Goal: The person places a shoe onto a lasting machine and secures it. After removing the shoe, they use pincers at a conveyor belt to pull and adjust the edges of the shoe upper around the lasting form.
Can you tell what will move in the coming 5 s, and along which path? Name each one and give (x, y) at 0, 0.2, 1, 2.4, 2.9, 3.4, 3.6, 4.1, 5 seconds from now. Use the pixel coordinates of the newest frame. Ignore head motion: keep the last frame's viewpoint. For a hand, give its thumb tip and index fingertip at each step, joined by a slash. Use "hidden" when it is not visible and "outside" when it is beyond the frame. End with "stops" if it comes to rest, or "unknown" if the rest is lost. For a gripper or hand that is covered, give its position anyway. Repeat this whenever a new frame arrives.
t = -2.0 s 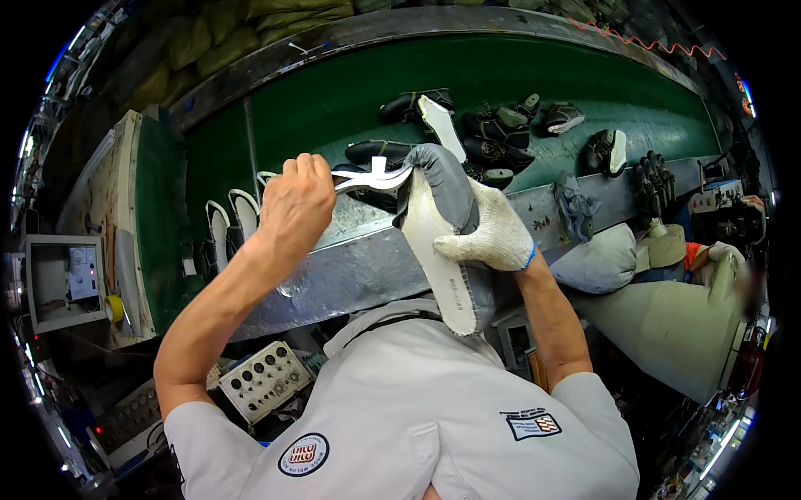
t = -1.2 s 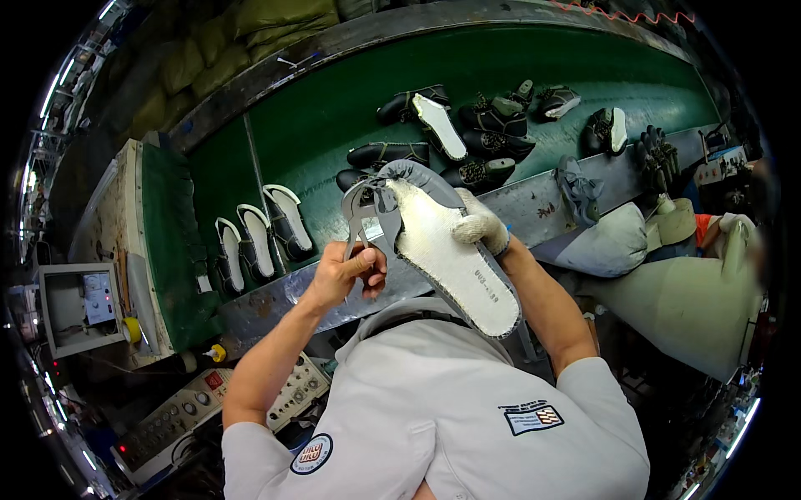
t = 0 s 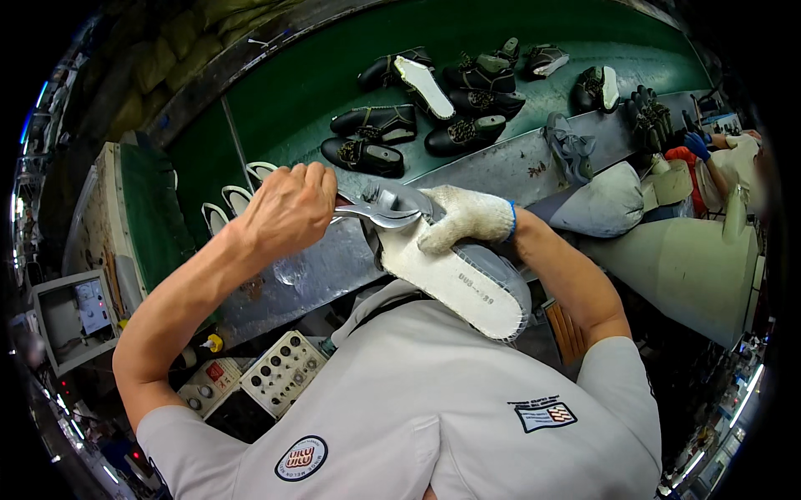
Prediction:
gray shoe on a last with white insole: (448, 262) (448, 280) (432, 274) (417, 291) (416, 288) (406, 304) (407, 306) (403, 292) (382, 294)
metal lasting pincers: (350, 207) (348, 227) (334, 221) (328, 262) (313, 268) (332, 274) (330, 274) (308, 274) (306, 270)
left hand: (324, 200)/(317, 188) (330, 232)/(317, 224) (305, 215)/(306, 181) (319, 267)/(317, 253) (298, 266)/(298, 233) (315, 274)/(315, 266) (323, 289)/(326, 285) (295, 274)/(290, 241) (292, 281)/(301, 256)
right hand: (424, 253)/(392, 222) (428, 278)/(395, 244) (393, 247)/(373, 227) (386, 303)/(363, 267) (368, 261)/(363, 259) (360, 286)/(360, 275) (363, 287)/(367, 283) (353, 266)/(353, 262) (343, 277)/(343, 269)

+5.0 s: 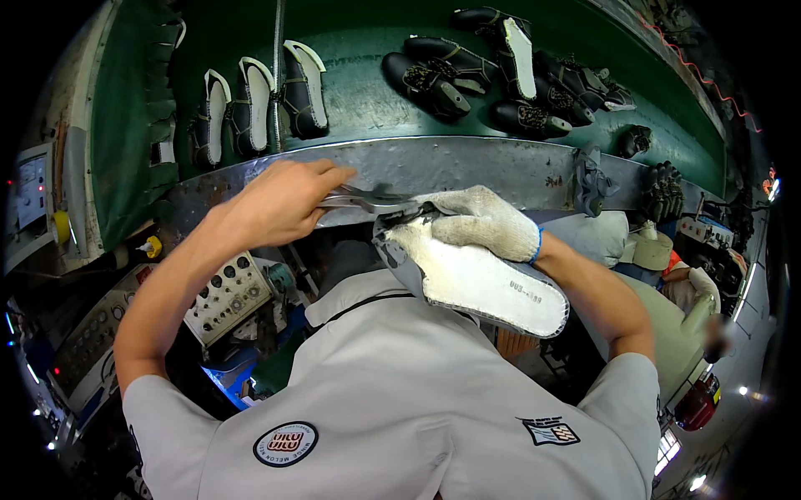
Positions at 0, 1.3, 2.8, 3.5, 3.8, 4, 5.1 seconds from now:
gray shoe on a last with white insole: (471, 270) (462, 274) (455, 221) (450, 230) (455, 228) (464, 224) (460, 180)
metal lasting pincers: (350, 197) (335, 216) (316, 166) (324, 163) (329, 182) (330, 195) (386, 122)
left hand: (324, 206)/(348, 176) (326, 240)/(313, 245) (307, 191)/(311, 168) (286, 168)/(291, 144) (314, 193)/(300, 187) (345, 217)/(326, 234) (358, 138)/(355, 125)
right hand: (434, 233)/(413, 216) (425, 247)/(406, 228) (428, 174)/(414, 150) (418, 174)/(420, 140) (430, 185)/(419, 142) (439, 181)/(413, 147) (449, 152)/(490, 106)

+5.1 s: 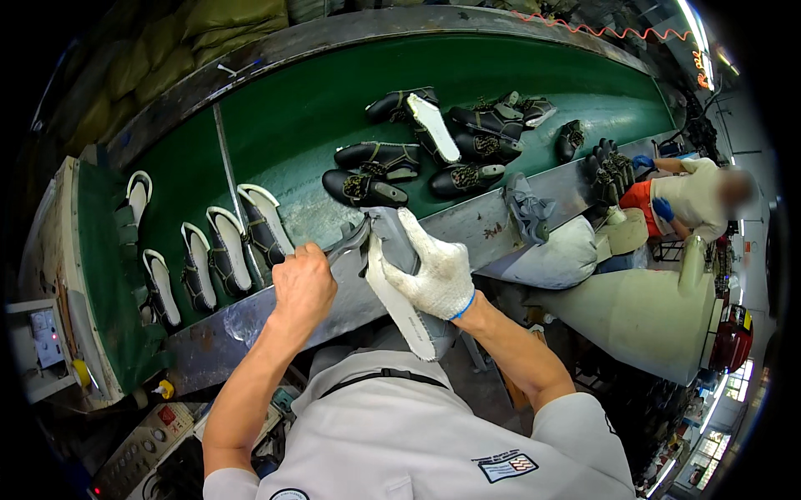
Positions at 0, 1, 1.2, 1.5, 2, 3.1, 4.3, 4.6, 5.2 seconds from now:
gray shoe on a last with white insole: (403, 282) (439, 263) (449, 267) (473, 290) (466, 290) (470, 284) (450, 290) (453, 299) (454, 328)
metal lasting pincers: (335, 249) (351, 225) (360, 215) (364, 246) (379, 273) (369, 208) (360, 209) (359, 208) (341, 256)
left hand: (318, 270)/(312, 259) (322, 234)/(336, 187) (325, 212)/(332, 186) (362, 258)/(347, 253) (399, 298)/(383, 307) (337, 198)/(338, 192) (324, 205)/(325, 195) (321, 200)/(324, 190) (333, 261)/(318, 252)
right hand: (387, 263)/(406, 210) (445, 224)/(475, 195) (449, 227)/(482, 196) (483, 246)/(484, 205) (483, 241)/(469, 207) (467, 246)/(493, 205) (447, 241)/(474, 202) (449, 247)/(477, 205) (453, 285)/(450, 228)

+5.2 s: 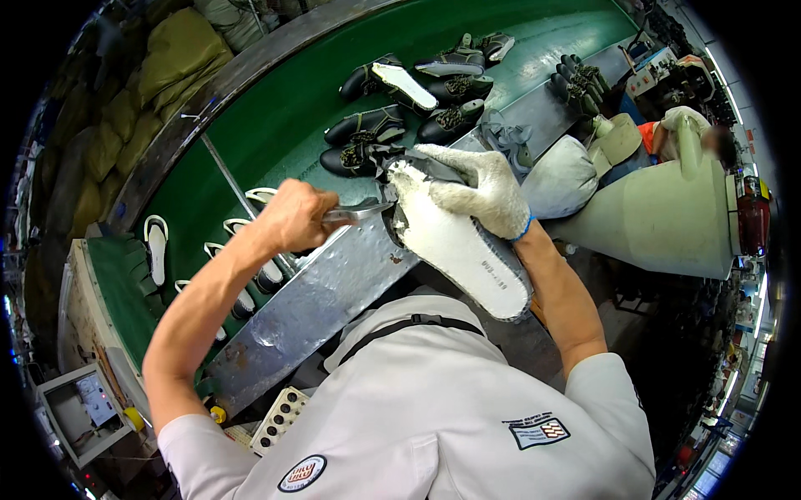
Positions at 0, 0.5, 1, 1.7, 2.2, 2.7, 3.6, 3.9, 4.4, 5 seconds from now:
gray shoe on a last with white insole: (453, 237) (432, 238) (419, 236) (410, 241) (367, 242) (351, 259) (323, 286) (316, 294) (322, 287) (323, 284)
metal lasting pincers: (340, 214) (350, 236) (318, 201) (335, 243) (294, 238) (272, 253) (174, 276) (179, 263) (186, 247) (186, 236)
left hand: (335, 221)/(319, 216) (376, 248)/(365, 264) (286, 212)/(285, 196) (348, 245)/(361, 271) (301, 255)/(299, 250) (284, 262)/(273, 276) (175, 264)/(201, 263) (174, 250)/(193, 238) (182, 233)/(199, 230) (189, 224)/(203, 226)
right hand: (436, 195)/(422, 152) (424, 187)/(407, 164) (402, 198)/(412, 148) (405, 185)/(384, 173) (357, 201)/(349, 164) (332, 229)/(318, 188) (288, 257)/(279, 248) (283, 268)/(273, 255) (286, 260)/(281, 263) (288, 259)/(285, 263)

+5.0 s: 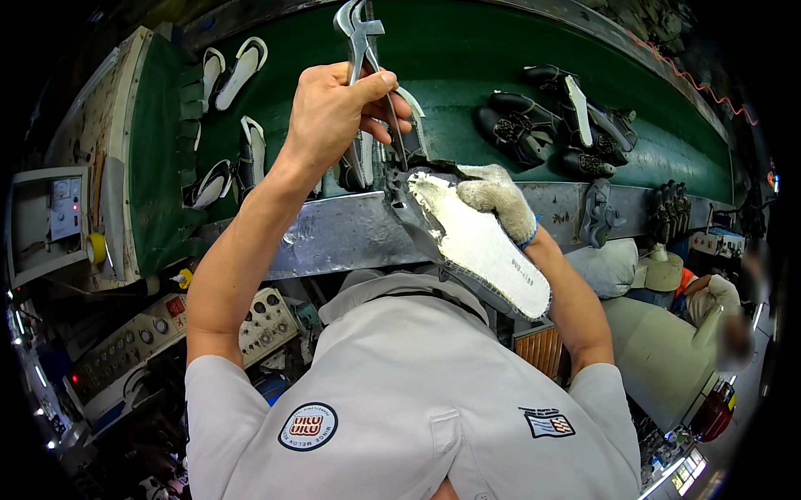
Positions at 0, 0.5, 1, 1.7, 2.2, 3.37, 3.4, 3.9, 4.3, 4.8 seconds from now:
gray shoe on a last with white insole: (471, 240) (468, 241) (463, 236) (466, 243) (466, 246) (463, 233) (462, 232) (463, 230) stops
metal lasting pincers: (368, 81) (367, 103) (367, 122) (384, 93) (384, 103) (382, 136) (386, 140) (380, 130) stops
left hand: (391, 72)/(397, 88) (383, 89)/(389, 106) (379, 97)/(386, 117) (413, 51)/(405, 87) (412, 74)/(402, 99) (402, 102)/(393, 123) (403, 104)/(395, 125) (401, 102)/(391, 126) (404, 116)/(397, 139) (392, 102)/(384, 122)
right hand: (457, 194)/(434, 190) (456, 196)/(429, 180) (453, 193)/(426, 168) (450, 201)/(429, 169) (452, 204)/(429, 175) (452, 195)/(434, 159) (450, 195)/(433, 159) (451, 193)/(431, 162) (449, 195)/(430, 163) (444, 182)/(430, 156)

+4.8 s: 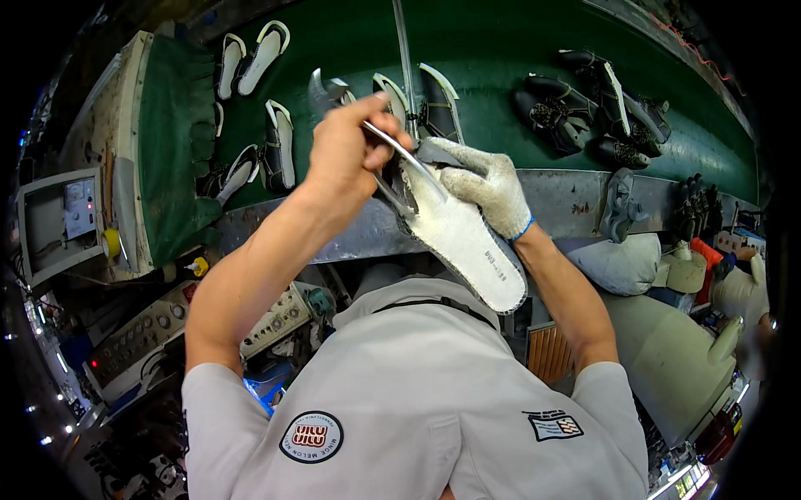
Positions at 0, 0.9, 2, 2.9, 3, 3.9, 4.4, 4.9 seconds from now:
gray shoe on a last with white insole: (461, 230) (445, 254) (426, 254) (420, 259) (422, 260) (423, 264) (414, 264) (394, 230)
metal lasting pincers: (368, 134) (386, 172) (284, 149) (314, 151) (317, 148) (355, 150) (348, 151) (205, 160)
left hand: (381, 93)/(371, 117) (380, 190)/(365, 181) (263, 112)/(275, 135) (290, 118)/(303, 133) (295, 116)/(307, 131) (342, 119)/(348, 134) (330, 126)/(338, 136) (175, 152)/(194, 154)
right hand: (445, 181)/(432, 149) (411, 219)/(398, 204) (400, 217)/(392, 210) (397, 221)/(388, 193) (400, 220)/(389, 195) (391, 226)/(383, 198) (376, 217)/(376, 208) (354, 199)/(364, 184)

